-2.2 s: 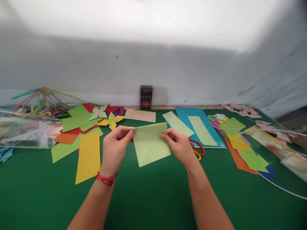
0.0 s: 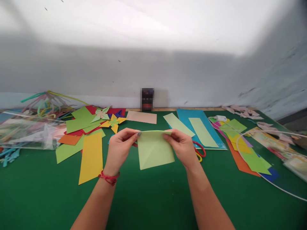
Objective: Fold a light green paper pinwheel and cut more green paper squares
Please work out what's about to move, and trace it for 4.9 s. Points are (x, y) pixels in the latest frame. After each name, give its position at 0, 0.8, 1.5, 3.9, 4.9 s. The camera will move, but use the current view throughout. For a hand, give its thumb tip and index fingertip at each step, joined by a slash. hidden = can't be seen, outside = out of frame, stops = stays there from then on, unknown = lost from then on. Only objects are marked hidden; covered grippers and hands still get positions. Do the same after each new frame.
light green creased paper sheet: (155, 149) (155, 157) (152, 161) hidden (146, 149)
scissors with red and yellow handles: (197, 149) (197, 149) (197, 149) (197, 149) (197, 139)
left hand: (140, 134)/(140, 134) (144, 140)/(146, 141) (148, 145)/(148, 151) unknown
right hand: (166, 136)/(163, 136) (162, 139)/(159, 142) (154, 142)/(153, 145) (216, 200)/(197, 182) (186, 145)/(187, 143)

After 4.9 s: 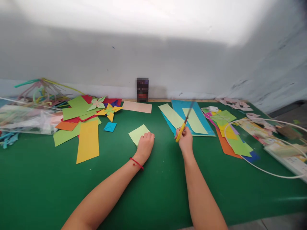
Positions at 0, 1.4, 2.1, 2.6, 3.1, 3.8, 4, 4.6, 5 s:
light green creased paper sheet: (139, 135) (143, 131) (157, 127) (158, 125) (163, 124) (159, 124) (156, 124) (144, 129) (147, 124)
scissors with red and yellow handles: (185, 123) (162, 133) (171, 130) (173, 130) (180, 131) (179, 131) (180, 131) (172, 138) (162, 135)
left hand: (150, 139)/(152, 139) (156, 138)/(161, 135) (159, 140)/(165, 133) (165, 144)/(167, 132) (149, 128)/(140, 120) (149, 128)/(149, 128) (145, 127)/(145, 127) (132, 128)/(133, 130) (134, 123)/(135, 127)
right hand: (176, 130)/(177, 129) (157, 140)/(155, 132) (162, 133)/(164, 135) (164, 133)/(167, 137) (168, 130)/(173, 134) (166, 130)/(169, 132) (168, 129)/(170, 135) (162, 133)/(162, 135) (158, 132)/(156, 135)

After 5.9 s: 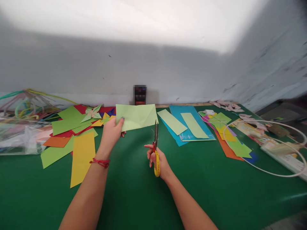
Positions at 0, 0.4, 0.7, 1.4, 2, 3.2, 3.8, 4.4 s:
light green creased paper sheet: (137, 117) (141, 118) (145, 119) (151, 124) (137, 115) (156, 119) stops
scissors with red and yellow handles: (156, 149) (152, 150) (143, 151) (145, 152) (151, 150) (158, 147) stops
left hand: (125, 119)/(124, 124) (128, 120)/(126, 126) (131, 121)/(129, 128) (139, 125)/(139, 128) (126, 119)/(126, 125) (141, 124)/(140, 132) stops
right hand: (150, 152)/(145, 147) (145, 156)/(148, 149) (143, 157)/(145, 154) (143, 158)/(147, 156) (146, 153)/(148, 152) (152, 147)/(151, 154) stops

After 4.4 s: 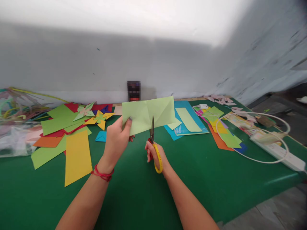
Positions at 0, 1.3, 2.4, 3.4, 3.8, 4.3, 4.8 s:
light green creased paper sheet: (148, 114) (148, 115) (148, 115) (145, 113) (149, 115) (152, 119) (153, 120)
left hand: (133, 120)/(133, 128) (132, 119)/(131, 128) (132, 119)/(132, 128) (131, 118)/(130, 125) (133, 119)/(132, 126) (137, 122)/(135, 128) (138, 125)/(134, 133)
right hand: (147, 142)/(146, 149) (146, 143)/(148, 152) (147, 144)/(150, 154) (148, 144)/(147, 148) (151, 142)/(146, 149) (151, 140)/(149, 148) (152, 139)/(151, 147)

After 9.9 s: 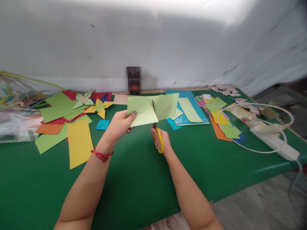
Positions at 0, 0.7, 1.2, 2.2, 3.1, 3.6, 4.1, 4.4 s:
light green creased paper sheet: (153, 109) (155, 111) (157, 113) (158, 114) (158, 114) (157, 113) (157, 113) (148, 114)
left hand: (138, 113)/(132, 123) (140, 114)/(134, 123) (143, 117)/(137, 125) stops
right hand: (151, 129)/(156, 137) (154, 128)/(148, 131) (153, 127)/(150, 132) (155, 127)/(154, 134) stops

